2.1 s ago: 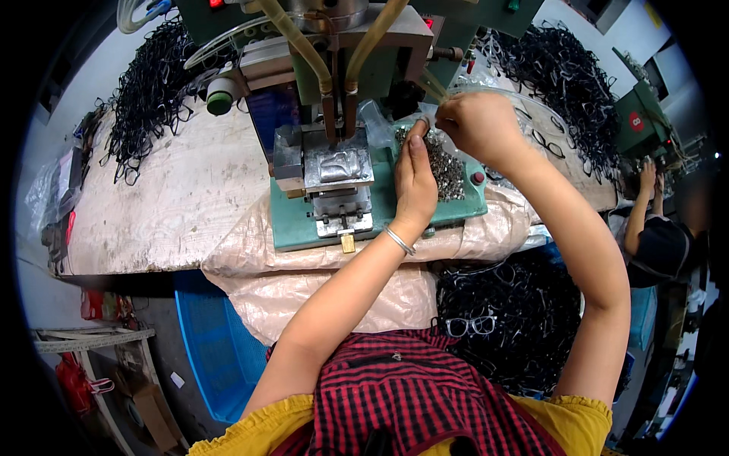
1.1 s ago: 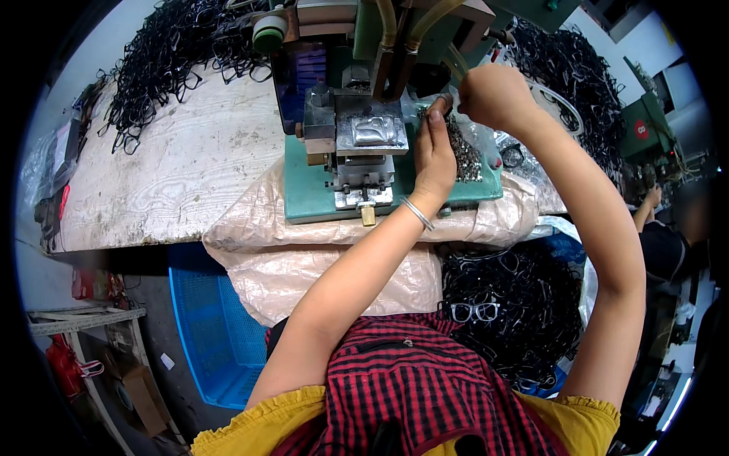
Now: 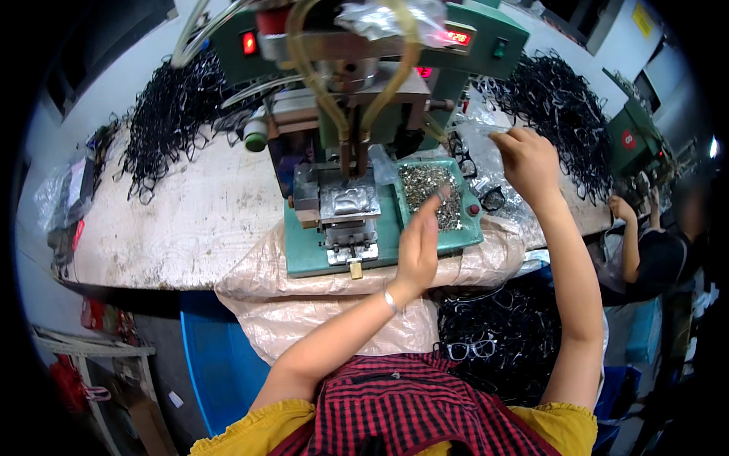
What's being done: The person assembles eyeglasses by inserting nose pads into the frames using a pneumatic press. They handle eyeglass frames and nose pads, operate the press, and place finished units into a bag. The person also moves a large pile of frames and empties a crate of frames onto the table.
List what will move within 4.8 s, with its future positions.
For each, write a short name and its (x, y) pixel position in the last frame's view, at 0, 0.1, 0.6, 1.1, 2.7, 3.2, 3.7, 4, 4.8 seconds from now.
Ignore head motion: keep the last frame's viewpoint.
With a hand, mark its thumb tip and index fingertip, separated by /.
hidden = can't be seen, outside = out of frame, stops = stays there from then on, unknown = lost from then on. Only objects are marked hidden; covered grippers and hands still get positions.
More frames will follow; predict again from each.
pile of black eyeglass frames: (171, 112) (171, 112) (171, 112) (171, 112) (171, 112) (171, 112) (171, 112) (171, 112) (210, 99)
left hand: (436, 220)/(445, 196) (441, 255)/(451, 229) (366, 287)/(375, 263) (354, 303)/(358, 280) (310, 300)/(308, 281) (304, 289)/(303, 271) (291, 285)/(289, 269) (138, 180)/(133, 178) (171, 104)/(166, 111)
right hand: (508, 154)/(496, 144) (503, 167)/(493, 145) (375, 160)/(366, 156) (405, 161)/(408, 150) (372, 197)/(375, 190) (435, 222)/(441, 210) (421, 226)/(431, 199) (467, 204)/(470, 197) (494, 221)/(503, 217)

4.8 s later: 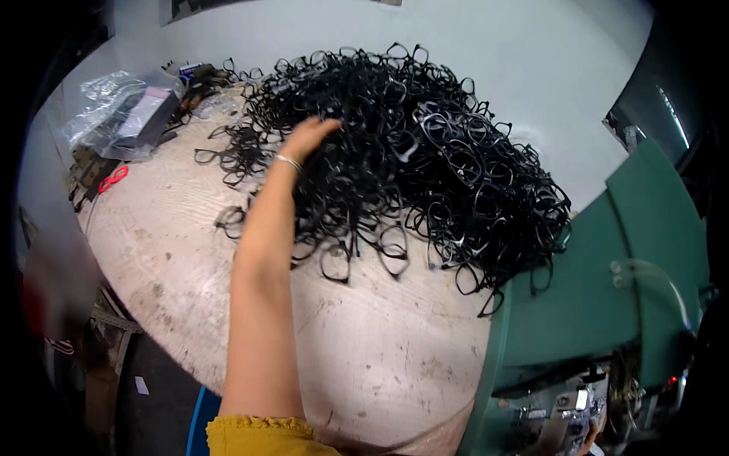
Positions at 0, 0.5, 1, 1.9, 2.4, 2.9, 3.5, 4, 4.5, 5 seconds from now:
pile of black eyeglass frames: (393, 154) (415, 181) (399, 184) (399, 184) (399, 184) (381, 165) (392, 204) (387, 223) (403, 246) (372, 228)
left hand: (342, 122)/(321, 120) (399, 189)/(365, 182) (222, 383)/(209, 367) (201, 372)/(196, 355) (228, 170)/(219, 170) (257, 94)/(247, 100) (307, 156)/(299, 149) (245, 195)/(256, 206) (295, 162)/(293, 145) (240, 202)/(249, 186)
right hand: (586, 425)/(590, 422) (577, 410)/(581, 406) (581, 413)/(587, 406) outside (375, 109)/(372, 102) (327, 68)/(339, 61) (338, 123)/(341, 116) (357, 123)/(359, 127) (332, 179)/(328, 150) (408, 191)/(406, 159)

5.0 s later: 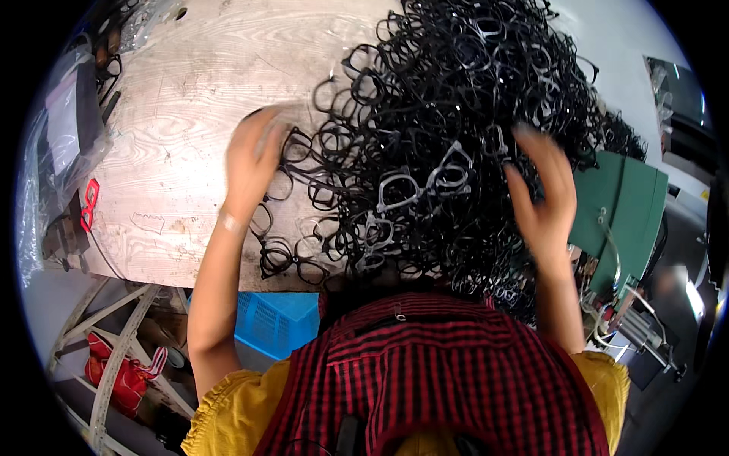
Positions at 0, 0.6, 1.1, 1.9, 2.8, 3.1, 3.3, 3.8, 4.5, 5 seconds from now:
pile of black eyeglass frames: (450, 148) (452, 139) (484, 128) (443, 80) (475, 137) (475, 142) (474, 136) (482, 170) stops
left hand: (280, 141)/(275, 115) (404, 254)/(364, 209) (316, 245)/(317, 244) outside (535, 82)/(524, 29) (542, 125)/(552, 71) (547, 131)/(545, 72) (257, 122)/(229, 99) (289, 254)/(276, 256) (310, 242)/(298, 240)
right hand: (511, 171)/(516, 142) (476, 237)/(486, 227) (482, 269)/(493, 262) (516, 5)/(520, 12) (590, 128)/(593, 87) (601, 156)/(596, 116) (597, 157)/(596, 120) (602, 237)/(631, 207) (445, 324)/(446, 316) (411, 305)/(413, 294)

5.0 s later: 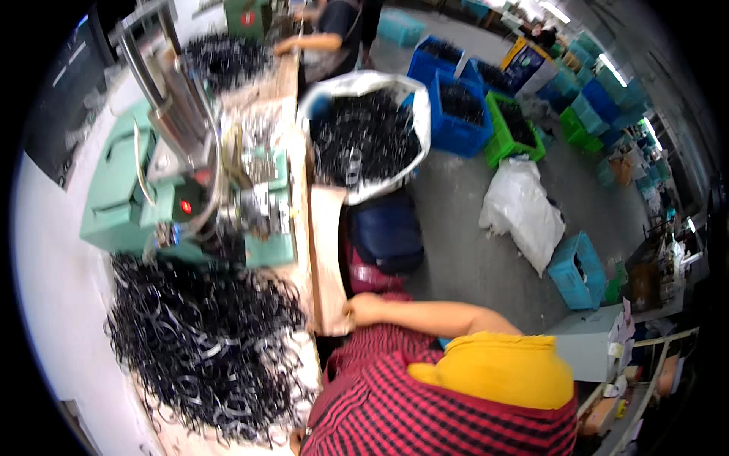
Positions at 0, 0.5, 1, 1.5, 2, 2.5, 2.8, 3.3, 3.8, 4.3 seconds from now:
dark blue slotted crate: (459, 112) (459, 112) (459, 112) (459, 112) (459, 112) (461, 110) (455, 120) (457, 120) (483, 130) (571, 126)
left hand: (303, 419)/(307, 423) (289, 436)/(298, 440) (356, 300)/(356, 311) (434, 190)/(431, 199) (466, 107)/(463, 113) (468, 127)/(465, 133) (461, 131)/(460, 135) (458, 131)/(457, 135) (506, 138)/(506, 142) (636, 170)/(625, 174)
right hand: (354, 320)/(348, 315) (454, 282)/(453, 281) (522, 213)/(520, 212) (533, 204)/(532, 207) (525, 139)/(524, 140) (498, 102)/(497, 102) (480, 95)/(478, 90) (488, 90)/(486, 89) (486, 92)/(484, 92) (496, 60)/(495, 59)

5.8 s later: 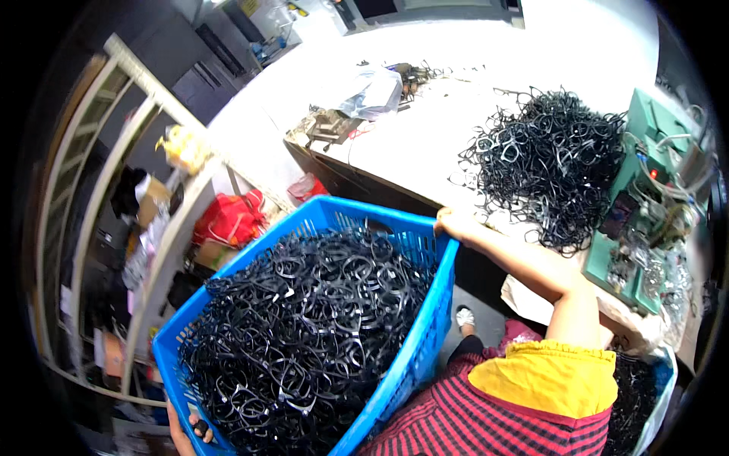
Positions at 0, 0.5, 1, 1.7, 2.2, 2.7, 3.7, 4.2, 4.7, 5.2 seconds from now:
dark blue slotted crate: (308, 336) (365, 95) (389, 46) (409, 77) stops
empty light blue basket: (387, 280) (387, 280) (387, 280) (387, 280) (387, 280) (379, 301) (363, 293) (359, 290) (373, 283) (410, 228)
black eyeglass frame: hidden hidden hidden hidden hidden (443, 320) (497, 316) (494, 260) (477, 310) (482, 322)
left hand: (164, 396)/(179, 391) outside outside (409, 149)/(398, 139) (463, 200)/(463, 194) (396, 368)/(398, 378) (353, 382)/(355, 388) (354, 380)/(355, 385) (366, 371)/(364, 371) (428, 323)/(427, 322)
right hand: (433, 229)/(435, 229) (458, 192)/(457, 194) (472, 163)/(469, 167) (495, 175)/(486, 173) (481, 204)/(477, 204) (446, 301)/(445, 302) (497, 300)/(501, 302) (491, 263)/(498, 255) (476, 308)/(480, 308) (477, 318)/(475, 318)

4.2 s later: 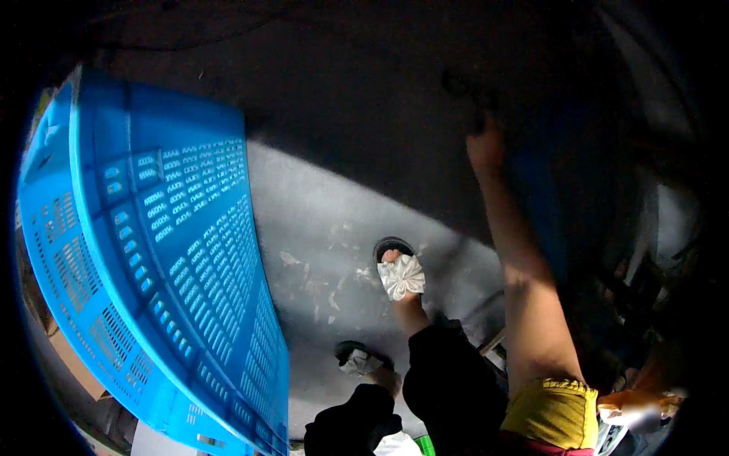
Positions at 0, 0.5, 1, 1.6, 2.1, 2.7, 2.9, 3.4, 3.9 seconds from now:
empty light blue basket: (154, 268) (147, 303) hidden hidden hidden hidden hidden hidden hidden
black eyeglass frame: (478, 120) (439, 247) outside hidden hidden hidden hidden hidden hidden
beige woven sack sheet: (653, 381) (653, 381) (653, 381) (653, 381) (654, 393) (671, 387) hidden hidden hidden
left hand: (258, 442)/(262, 436) (266, 437)/(261, 426) outside unknown
right hand: (468, 125)/(486, 108) (439, 244)/(444, 239) outside (602, 401)/(597, 390) (664, 391)/(654, 372) (679, 375)/(687, 357) unknown

